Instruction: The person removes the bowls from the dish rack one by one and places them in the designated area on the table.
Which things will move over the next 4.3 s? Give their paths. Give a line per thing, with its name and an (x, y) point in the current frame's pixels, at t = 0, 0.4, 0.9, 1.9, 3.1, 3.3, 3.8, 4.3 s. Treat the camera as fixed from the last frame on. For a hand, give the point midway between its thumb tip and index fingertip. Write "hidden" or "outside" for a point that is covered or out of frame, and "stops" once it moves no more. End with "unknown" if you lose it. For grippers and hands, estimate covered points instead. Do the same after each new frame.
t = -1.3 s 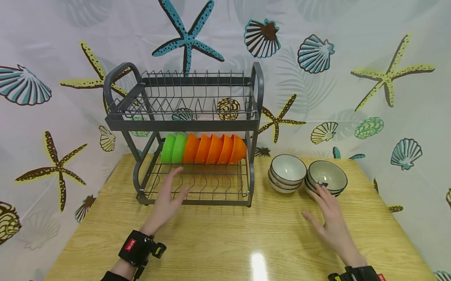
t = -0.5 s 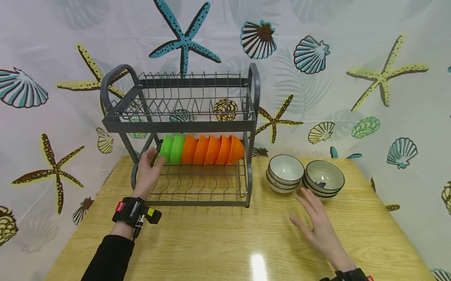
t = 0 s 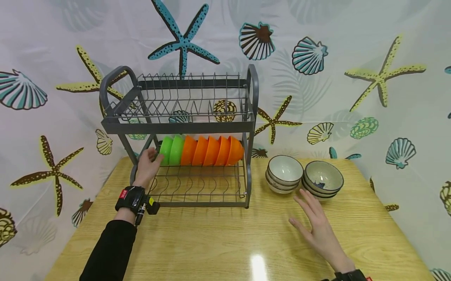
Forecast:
green plastic bowl: (165, 151) (165, 151) (165, 150) (161, 148) (162, 150) (167, 151) (182, 160) (201, 174)
left hand: (162, 150) (164, 150) (166, 152) (160, 152) (161, 161) (164, 163) (177, 174) (195, 189)

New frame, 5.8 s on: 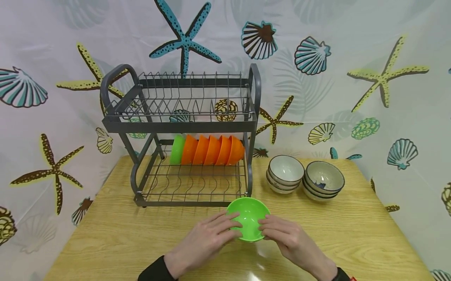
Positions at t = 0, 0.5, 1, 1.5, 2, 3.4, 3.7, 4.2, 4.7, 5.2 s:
green plastic bowl: (248, 219) (274, 214) (284, 216) stops
left hand: (237, 232) (228, 217) (222, 212) (221, 213) (217, 207) (173, 156) stops
right hand: (263, 230) (282, 227) (290, 230) (292, 228) (288, 217) (298, 207) unknown

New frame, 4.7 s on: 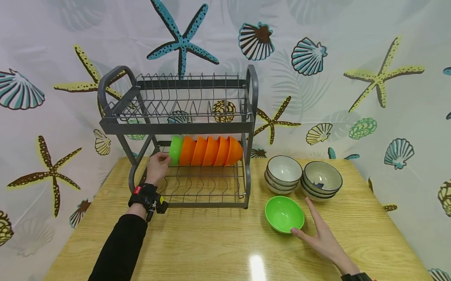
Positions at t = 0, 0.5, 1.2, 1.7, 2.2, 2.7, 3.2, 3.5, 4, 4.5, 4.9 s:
green plastic bowl: (176, 151) (174, 151) (166, 154) (166, 156) (174, 162) (188, 171) (209, 186) (224, 196) (243, 208) (248, 212) (270, 208)
left hand: (174, 157) (171, 157) (163, 160) (162, 164) (167, 173) (179, 184) (200, 198) (215, 208) (233, 220) (240, 226) (231, 212)

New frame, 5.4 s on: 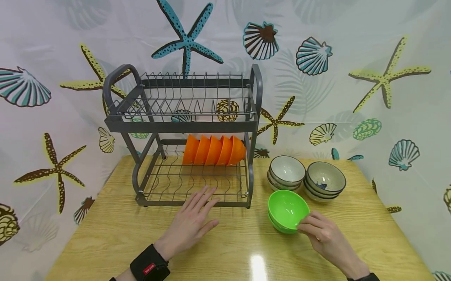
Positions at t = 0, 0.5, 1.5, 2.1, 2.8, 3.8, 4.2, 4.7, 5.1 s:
right hand: (296, 226) (297, 228) (298, 227) (294, 220) (302, 205) stops

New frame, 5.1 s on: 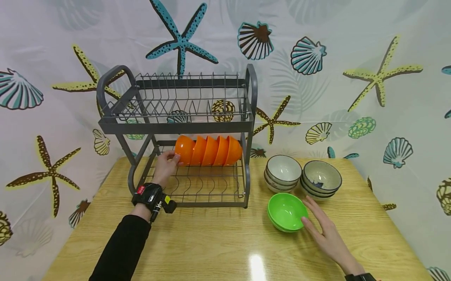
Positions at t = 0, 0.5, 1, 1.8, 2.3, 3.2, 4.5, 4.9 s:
orange plastic bowl: (184, 150) (181, 151) (179, 151) (175, 152) (184, 158) (209, 174) (248, 207) (257, 204)
left hand: (183, 154) (180, 154) (177, 155) (171, 158) (179, 166) (205, 187) (243, 223) (251, 224)

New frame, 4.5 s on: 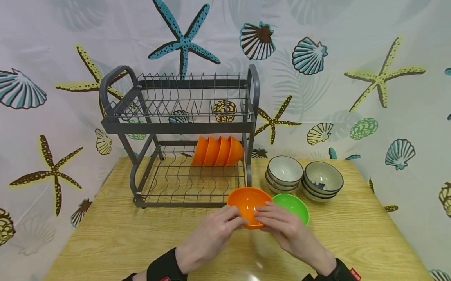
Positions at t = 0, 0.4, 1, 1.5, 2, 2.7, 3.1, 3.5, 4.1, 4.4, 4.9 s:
orange plastic bowl: (250, 207) (259, 204) (301, 197) (324, 198) (332, 210) (332, 217) stops
left hand: (245, 222) (252, 224) (234, 209) (225, 205) (219, 203) (215, 203) (215, 203) (215, 203) (215, 203) (215, 202) (213, 194)
right hand: (257, 219) (267, 220) (305, 214) (326, 215) (331, 225) (330, 232) (329, 234) (328, 232) (327, 232) (323, 229) (316, 218)

